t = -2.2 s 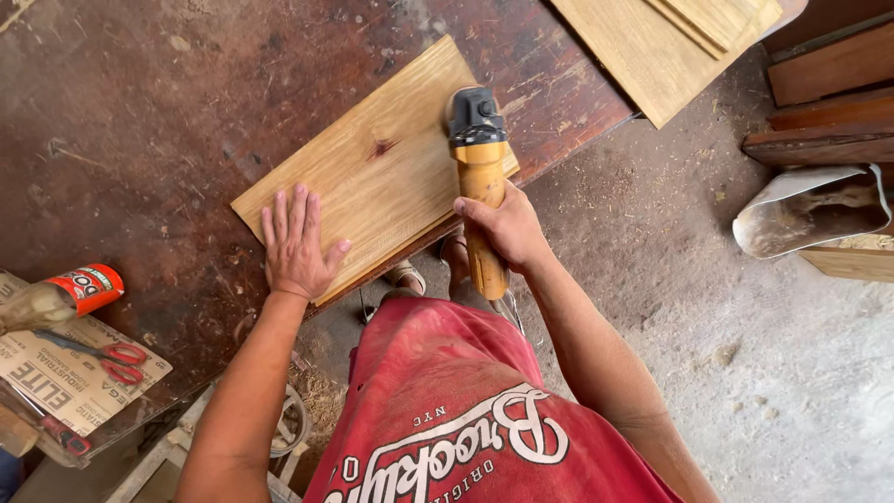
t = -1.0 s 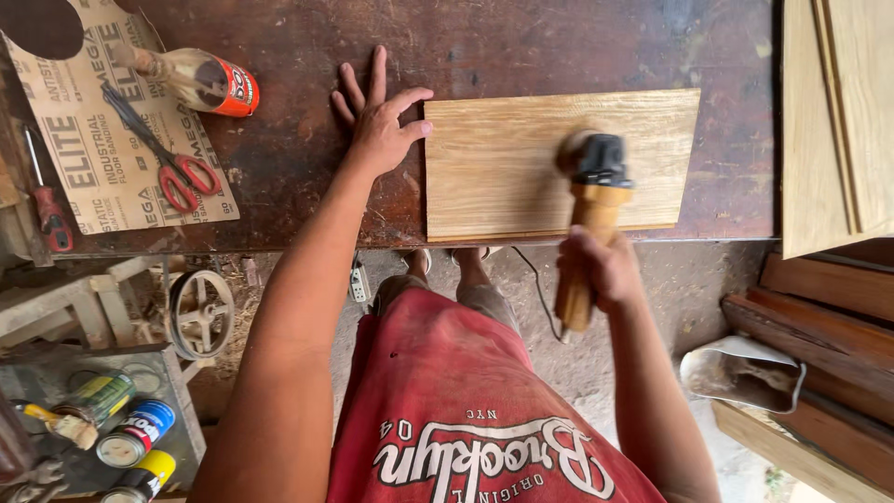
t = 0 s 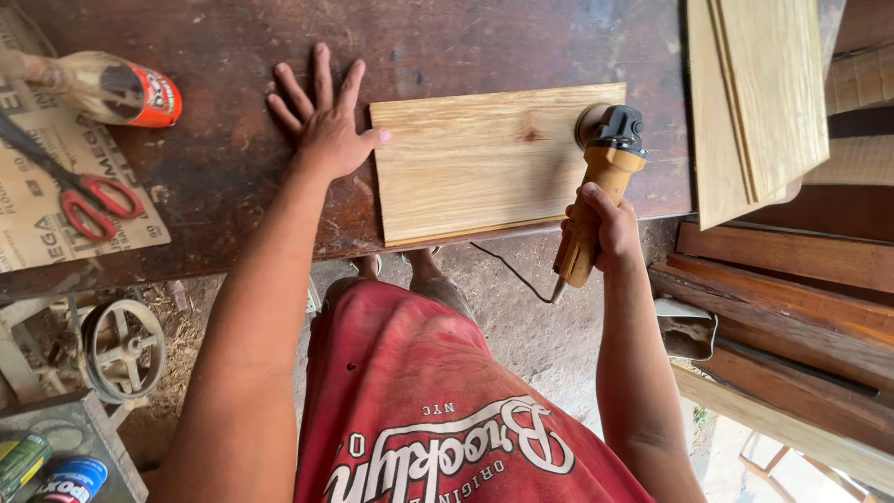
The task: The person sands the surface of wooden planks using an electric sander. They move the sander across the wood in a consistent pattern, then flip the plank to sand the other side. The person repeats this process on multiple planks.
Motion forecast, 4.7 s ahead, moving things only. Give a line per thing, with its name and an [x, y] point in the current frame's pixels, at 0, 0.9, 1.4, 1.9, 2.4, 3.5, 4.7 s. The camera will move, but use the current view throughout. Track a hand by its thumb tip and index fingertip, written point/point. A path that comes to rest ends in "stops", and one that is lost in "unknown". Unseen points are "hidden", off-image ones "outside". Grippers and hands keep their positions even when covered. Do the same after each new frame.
yellow and black electric sander: [601, 189] [623, 187] [635, 200] [480, 223] [433, 208] [544, 174] [607, 155]
wooden plank with a red knot: [500, 165] [490, 156] [488, 156] [494, 160] [479, 155] stops
left hand: [386, 138]/[356, 63] [390, 137]/[355, 62] [386, 133]/[349, 59] [356, 110]/[345, 61] [349, 107]/[345, 60] [380, 155]/[346, 53] [380, 148]/[344, 55]
right hand: [588, 189]/[582, 193] [607, 189]/[601, 196] [616, 204]/[612, 205] [467, 245]/[473, 240] [418, 228]/[428, 224] [532, 178]/[534, 185] [596, 154]/[590, 161]

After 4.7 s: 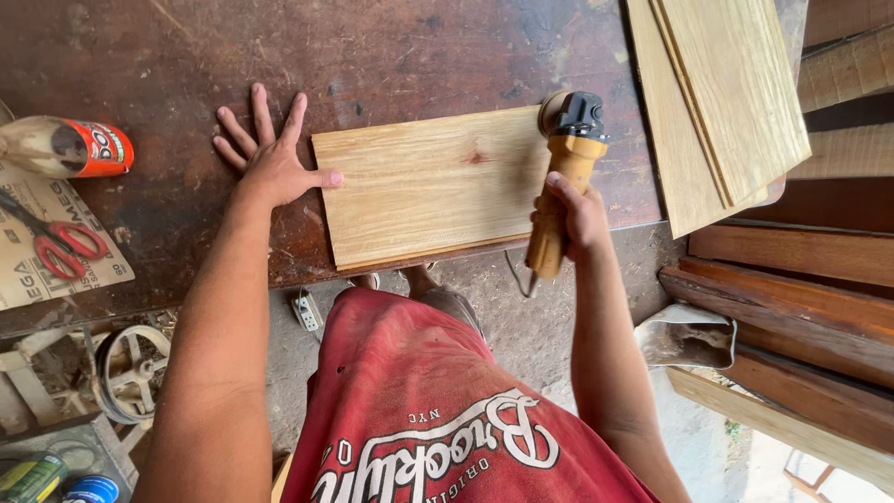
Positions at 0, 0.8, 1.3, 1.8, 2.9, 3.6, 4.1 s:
yellow and black electric sander: [564, 177] [552, 176] [545, 206] [494, 241] [587, 198] [559, 231] [455, 190]
wooden plank with a red knot: [439, 187] [449, 173] [455, 174] [459, 170] [454, 166] [453, 174] [462, 150]
left hand: [341, 184]/[302, 98] [342, 173]/[296, 94] [345, 173]/[298, 96] [348, 167]/[306, 88] [348, 167]/[303, 90] [344, 172]/[297, 97] [349, 223]/[291, 137]
right hand: [552, 177]/[549, 184] [539, 182]/[536, 191] [531, 217]/[532, 218] [483, 253]/[487, 251] [570, 203]/[569, 207] [543, 243]/[544, 240] [442, 209]/[447, 203]

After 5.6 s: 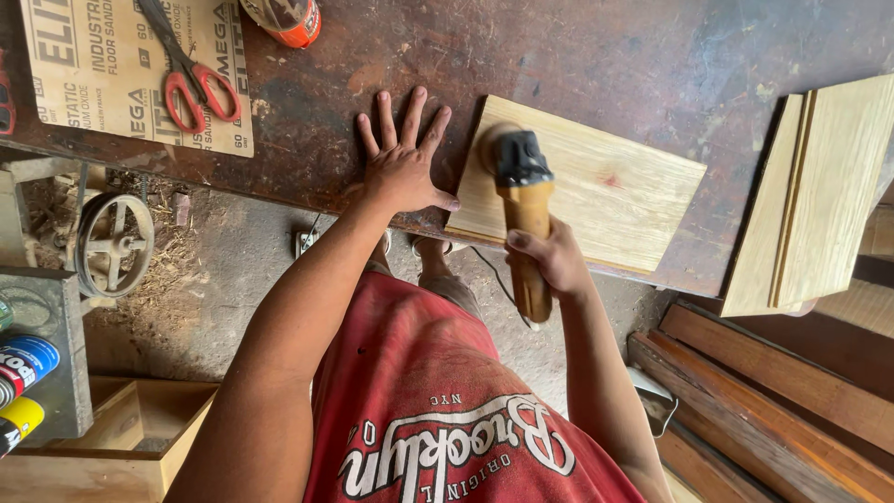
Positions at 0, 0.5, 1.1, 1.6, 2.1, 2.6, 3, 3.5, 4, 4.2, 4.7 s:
yellow and black electric sander: [525, 215] [526, 189] [612, 210] [676, 234] [700, 224] [676, 269] [569, 280] [519, 287] [637, 334] [634, 337] [624, 382]
wooden plank with a red knot: [577, 187] [573, 185] [583, 187] [567, 188] [584, 184] [597, 187] [601, 190] [611, 191] [640, 207] stops
left hand: [453, 211]/[444, 105] [454, 212]/[445, 106] [459, 200]/[449, 102] [525, 194]/[538, 126] [534, 196]/[544, 129] [533, 190]/[543, 128] [515, 152]/[538, 112] [499, 126]/[526, 100] [558, 374]/[601, 360] [563, 409]/[574, 402] [597, 267]/[612, 229]
right hand: [516, 236]/[519, 226] [512, 205]/[514, 202] [600, 211]/[599, 218] [670, 225]/[656, 228] [687, 221]/[672, 227] [660, 266]/[650, 269] [555, 296]/[556, 291] [510, 304]/[513, 290] [633, 329]/[620, 315] [630, 343]/[616, 320] [622, 388]/[604, 366]

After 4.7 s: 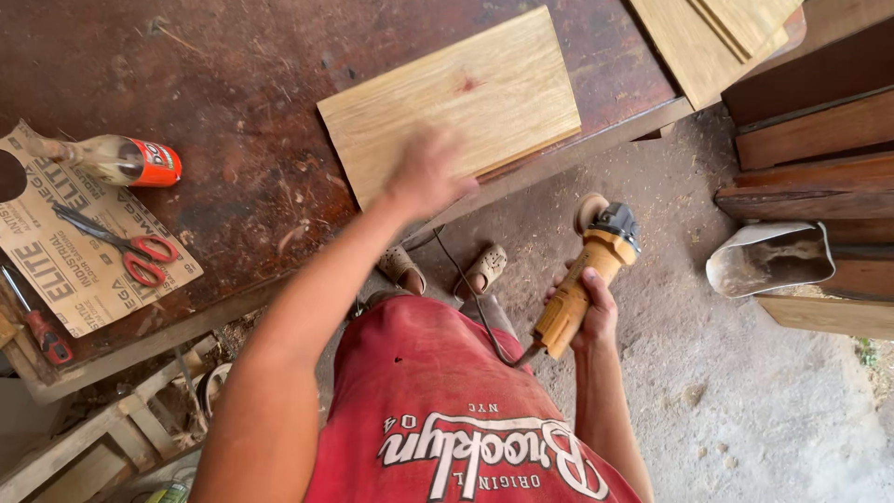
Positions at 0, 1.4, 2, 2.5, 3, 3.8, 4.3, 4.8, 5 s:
yellow and black electric sander: [594, 270] [419, 206] [502, 143] [482, 158] [475, 188] [465, 233] [575, 185] [477, 244] [538, 213]
wooden plank with a red knot: [453, 113] [428, 136] [417, 134] [424, 133] [440, 139] [452, 145] [440, 143] stops
left hand: [475, 186]/[464, 146] [360, 212]/[314, 167] [369, 214]/[312, 155] [373, 214]/[313, 156] [353, 197]/[327, 161] [368, 185]/[337, 141] [399, 191]/[389, 143] [386, 174]/[366, 130] [403, 184]/[372, 139]
right hand: [590, 276]/[571, 267] [408, 236]/[415, 220] [484, 165]/[491, 165] [468, 173]/[476, 175] [462, 207]/[469, 207] [458, 252]/[464, 237] [556, 192]/[557, 197] [465, 264]/[470, 249] [520, 225]/[525, 222]

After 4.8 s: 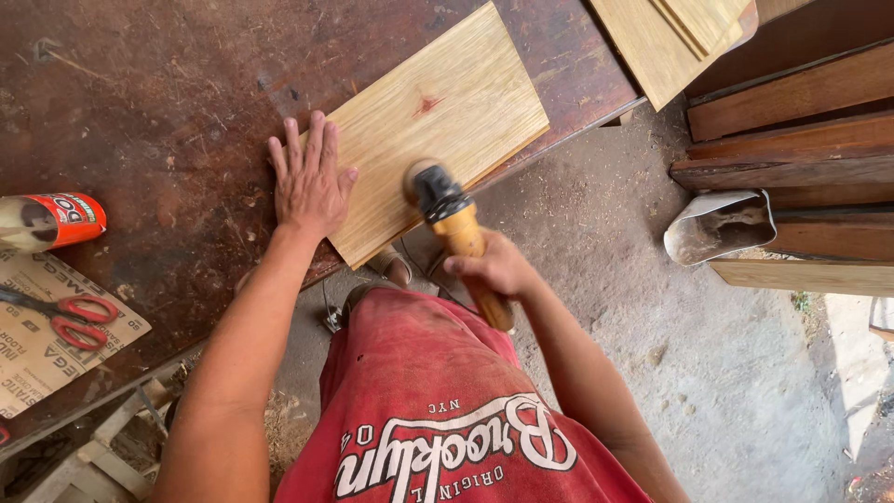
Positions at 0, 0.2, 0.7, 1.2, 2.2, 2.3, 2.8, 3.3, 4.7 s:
yellow and black electric sander: [462, 240] [524, 202] [584, 193] [651, 150] [757, 189] [747, 192] [718, 245] [748, 251] [821, 237]
wooden plank with a red knot: [419, 137] [415, 138] [443, 140] [443, 140] [367, 4] outside [268, 23] [162, 31] [182, 40]
plain light wooden plank: [705, 21] [705, 21] [705, 21] [705, 21] [705, 21] [705, 21] [705, 21] [705, 21] outside
left hand: [356, 169]/[329, 121] [377, 178]/[337, 131] [522, 249]/[512, 216] [634, 278]/[652, 263] [292, 70]/[253, 69] [285, 52]/[249, 56] [229, 94]/[238, 123] [191, 117]/[179, 124] [630, 43]/outside
right hand: [451, 263]/[454, 245] [506, 218]/[510, 211] [569, 213]/[570, 206] [641, 170]/[620, 155] [769, 186]/[730, 174] [758, 192]/[719, 179] [736, 240]/[697, 227] [763, 249]/[725, 238] [828, 231]/[799, 226]

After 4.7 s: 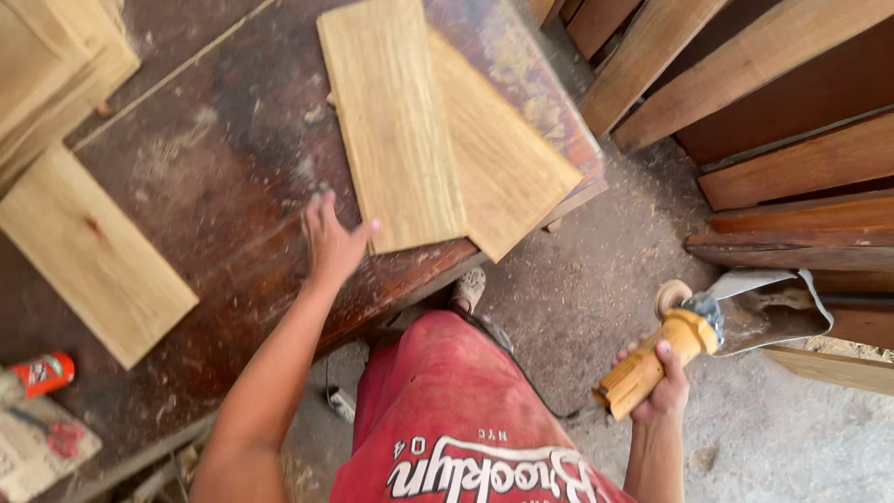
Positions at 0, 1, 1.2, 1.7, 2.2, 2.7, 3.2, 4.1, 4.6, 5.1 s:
yellow and black electric sander: [662, 354] [451, 376] [400, 431] [416, 458] [464, 382] [464, 341] [454, 343] [237, 406] [217, 435] [219, 446]
wooden plank with a red knot: [95, 254] [95, 254] [135, 267] [131, 258] [92, 294] [97, 316] [14, 379] [14, 379] hidden hidden
plain light wooden plank: [395, 126] [204, 368] [209, 364] [209, 364] [209, 364] [209, 364] [210, 367] [175, 377] [175, 377] [236, 317]
left hand: [380, 226]/[345, 188] [174, 369]/[171, 367] [153, 364]/[120, 336] [109, 354]/[27, 357] [74, 353]/[100, 342] [83, 350]/[104, 336] [264, 419]/[238, 358] outside/[268, 487] [195, 464]/[171, 429] [161, 351]/[145, 322]
right hand: [662, 348]/[644, 340] [435, 408]/[440, 361] [380, 454]/[393, 405] [397, 474]/[412, 433] [447, 403]/[459, 369] [454, 366]/[461, 331] [451, 368]/[452, 337] [224, 445]/[241, 395] [199, 477]/[225, 425] [210, 492]/[226, 459]

